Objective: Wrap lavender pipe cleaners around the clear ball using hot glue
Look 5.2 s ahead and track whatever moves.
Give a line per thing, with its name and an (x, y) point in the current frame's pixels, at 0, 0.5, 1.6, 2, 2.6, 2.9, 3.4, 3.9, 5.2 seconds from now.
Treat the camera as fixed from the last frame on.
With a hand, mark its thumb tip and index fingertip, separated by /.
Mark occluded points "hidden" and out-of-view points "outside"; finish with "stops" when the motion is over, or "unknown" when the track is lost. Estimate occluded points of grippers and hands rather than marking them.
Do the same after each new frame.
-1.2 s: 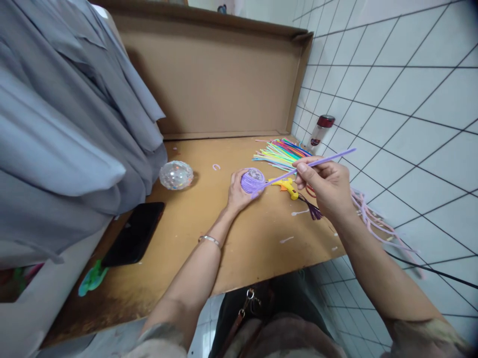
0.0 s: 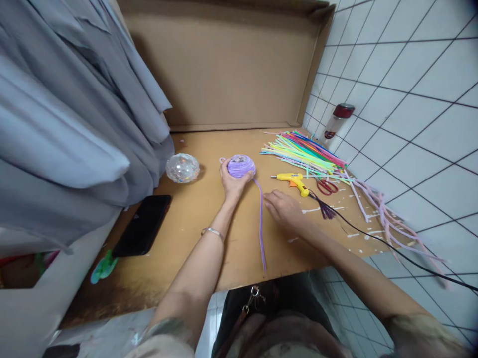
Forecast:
clear ball wrapped in lavender pipe cleaners: (240, 167) (247, 166) (251, 171) (251, 172) (257, 174) (260, 175) stops
lavender pipe cleaner: (261, 223) (274, 217) (282, 231) stops
yellow hot glue gun: (294, 181) (294, 181) (289, 177) (290, 170) (292, 157) (288, 158) (286, 159) stops
left hand: (250, 172)/(231, 159) (256, 176)/(239, 160) (259, 179)/(244, 162) (259, 179)/(244, 162) (265, 185)/(254, 164) (267, 187)/(257, 166) stops
right hand: (268, 202)/(263, 201) (269, 188)/(263, 188) (283, 175)/(296, 173) unknown

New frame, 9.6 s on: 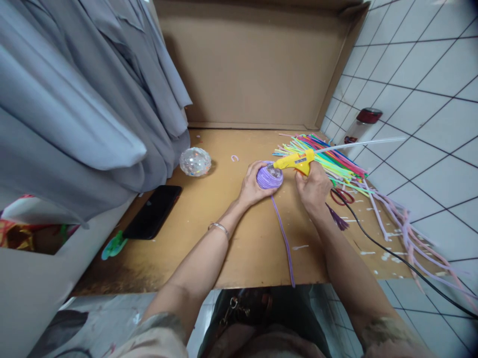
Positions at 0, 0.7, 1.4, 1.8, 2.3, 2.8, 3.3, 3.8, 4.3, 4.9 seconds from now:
clear ball wrapped in lavender pipe cleaners: (270, 177) (270, 177) (270, 177) (270, 178) (270, 177) (269, 176) (263, 172) (264, 174) (257, 167) (266, 175)
lavender pipe cleaner: (286, 238) (286, 238) (286, 238) (286, 238) (286, 238) (286, 238) (286, 238) (286, 238) (286, 233) (300, 218)
yellow hot glue gun: (298, 161) (299, 161) (298, 162) (298, 161) (299, 161) (304, 161) (309, 170) (310, 177) (316, 180) (316, 180)
left hand: (276, 189)/(267, 166) (276, 189)/(268, 166) (276, 190)/(269, 167) (276, 189)/(269, 167) (276, 189)/(269, 167) (276, 189)/(268, 166) (271, 184)/(256, 164) (272, 185)/(258, 163) (266, 177)/(248, 160) (272, 187)/(262, 165)
right hand: (299, 172)/(302, 166) (299, 172)/(303, 167) (300, 173)/(304, 167) (298, 173)/(303, 167) (300, 172)/(304, 167) (300, 171)/(307, 167) (306, 176)/(317, 173) (310, 179)/(319, 178) (271, 192)/(275, 192) (286, 184)/(284, 183)

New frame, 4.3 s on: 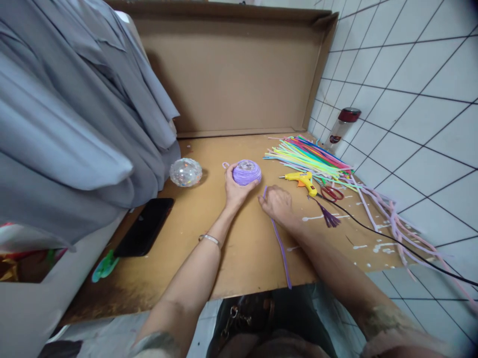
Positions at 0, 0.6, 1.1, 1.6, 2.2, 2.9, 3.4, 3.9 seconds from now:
clear ball wrapped in lavender pipe cleaners: (246, 172) (256, 179) (256, 179) (256, 179) (258, 181) stops
lavender pipe cleaner: (278, 235) (291, 219) (293, 218) (293, 174) (323, 206) (293, 213) (311, 219) (306, 220)
left hand: (256, 181)/(238, 166) (263, 191)/(251, 170) (263, 191)/(251, 170) (262, 192)/(251, 170) (264, 193)/(254, 171) (266, 196)/(259, 173) stops
right hand: (263, 195)/(267, 195) (277, 186)/(275, 185) (282, 182)/(277, 177) (285, 168)/(286, 168) (279, 172)/(276, 174) (279, 171)/(270, 167) (274, 180)/(264, 176) (273, 180)/(269, 181)

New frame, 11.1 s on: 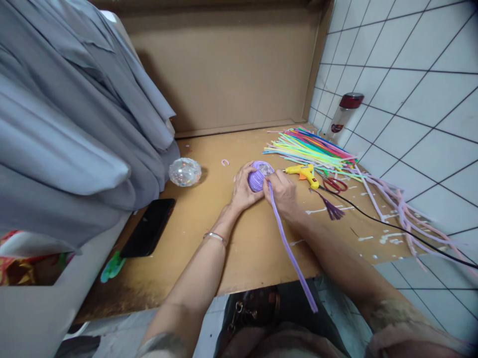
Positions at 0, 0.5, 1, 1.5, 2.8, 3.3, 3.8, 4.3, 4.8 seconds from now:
lavender pipe cleaner: (285, 242) (286, 242) (286, 242) (287, 242) (289, 242) (288, 241) (288, 241) (298, 237) (296, 237)

